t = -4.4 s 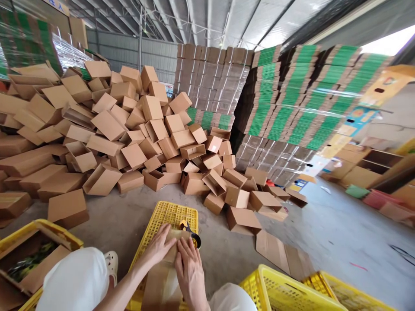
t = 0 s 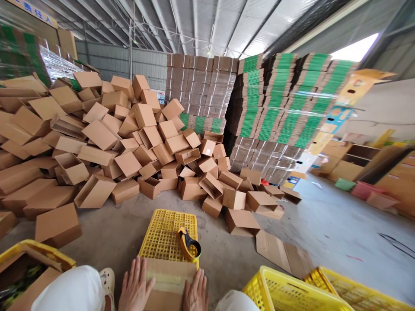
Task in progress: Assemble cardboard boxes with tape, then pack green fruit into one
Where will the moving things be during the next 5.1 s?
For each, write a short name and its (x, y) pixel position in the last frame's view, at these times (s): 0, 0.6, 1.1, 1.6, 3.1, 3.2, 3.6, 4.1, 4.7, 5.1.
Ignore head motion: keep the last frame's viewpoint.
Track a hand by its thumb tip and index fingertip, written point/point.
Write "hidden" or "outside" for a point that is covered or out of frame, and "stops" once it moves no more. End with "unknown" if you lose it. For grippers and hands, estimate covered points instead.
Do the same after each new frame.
small taped cardboard box: (166, 285) (162, 290) (163, 281) (163, 282) (165, 286) (168, 286) (161, 274) (149, 274) (151, 275) (153, 279)
left hand: (147, 279)/(146, 260) (156, 301)/(161, 269) (150, 301)/(158, 269) (148, 303)/(152, 267) unknown

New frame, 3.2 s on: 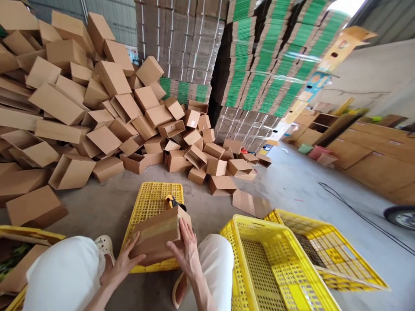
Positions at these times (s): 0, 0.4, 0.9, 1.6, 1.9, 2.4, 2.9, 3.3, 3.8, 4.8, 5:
small taped cardboard box: (159, 238) (152, 231) (141, 232) (143, 232) (145, 235) (146, 237) (149, 236) (148, 235) (159, 235) stops
right hand: (168, 241)/(180, 218) (140, 247)/(136, 232) (150, 233)/(146, 226) (143, 216)/(149, 207) (148, 210)/(152, 210) (145, 223)/(152, 208) (156, 213)/(161, 210) (157, 230)/(169, 213) (167, 222)/(174, 207) (174, 216)/(171, 209) (171, 220)/(169, 209)

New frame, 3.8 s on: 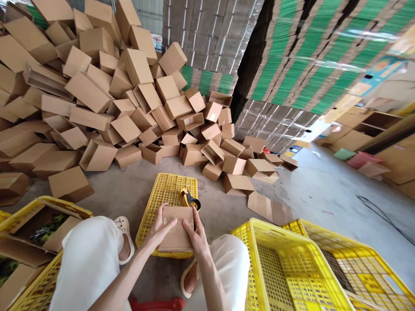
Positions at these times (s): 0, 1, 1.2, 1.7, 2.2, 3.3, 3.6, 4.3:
left hand: (176, 218)/(169, 204) (178, 216)/(171, 203) (178, 214)/(171, 203) (179, 214)/(172, 202) (179, 215)/(170, 199) (179, 211)/(178, 203) (183, 217)/(178, 203) (175, 208)/(178, 205)
right hand: (186, 219)/(193, 205) (193, 214)/(190, 206) (190, 217)/(187, 206) (192, 218)/(193, 206) (189, 219)/(193, 206) (186, 223)/(190, 209) (187, 216)/(188, 207) unknown

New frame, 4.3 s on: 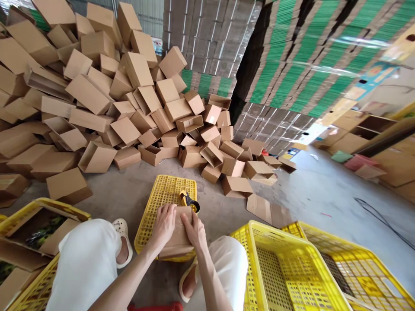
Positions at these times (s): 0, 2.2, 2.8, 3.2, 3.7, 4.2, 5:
left hand: (174, 210)/(177, 207) (154, 230)/(153, 216) (155, 230)/(157, 218) (166, 236)/(170, 224) (164, 241)/(172, 228) (158, 228)/(155, 214) (175, 224)/(169, 208)

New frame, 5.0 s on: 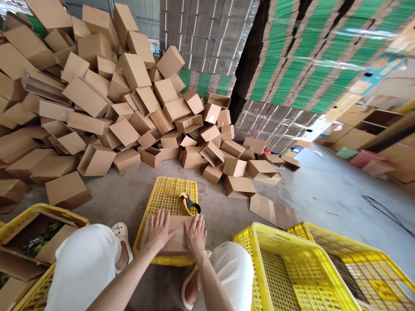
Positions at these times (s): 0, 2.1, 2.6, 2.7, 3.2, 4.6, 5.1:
small taped cardboard box: (172, 234) (169, 237) (174, 240) (168, 241) (156, 240) (170, 234) (168, 241)
left hand: (174, 228)/(168, 211) (149, 241)/(144, 230) (147, 232)/(149, 230) (145, 230)/(147, 227) (131, 218)/(134, 214) (165, 239)/(167, 223) (171, 211)/(173, 211)
right hand: (187, 224)/(197, 215) (193, 236)/(194, 229) (173, 249)/(179, 228) (161, 255)/(166, 232) (135, 265)/(137, 238) (175, 236)/(187, 219) (179, 223)/(183, 211)

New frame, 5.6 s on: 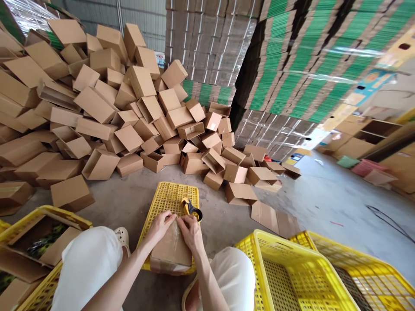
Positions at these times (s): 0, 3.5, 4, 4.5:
right hand: (180, 217)/(178, 222) (190, 249)/(197, 237) (181, 250)/(180, 235) (183, 245)/(186, 232)

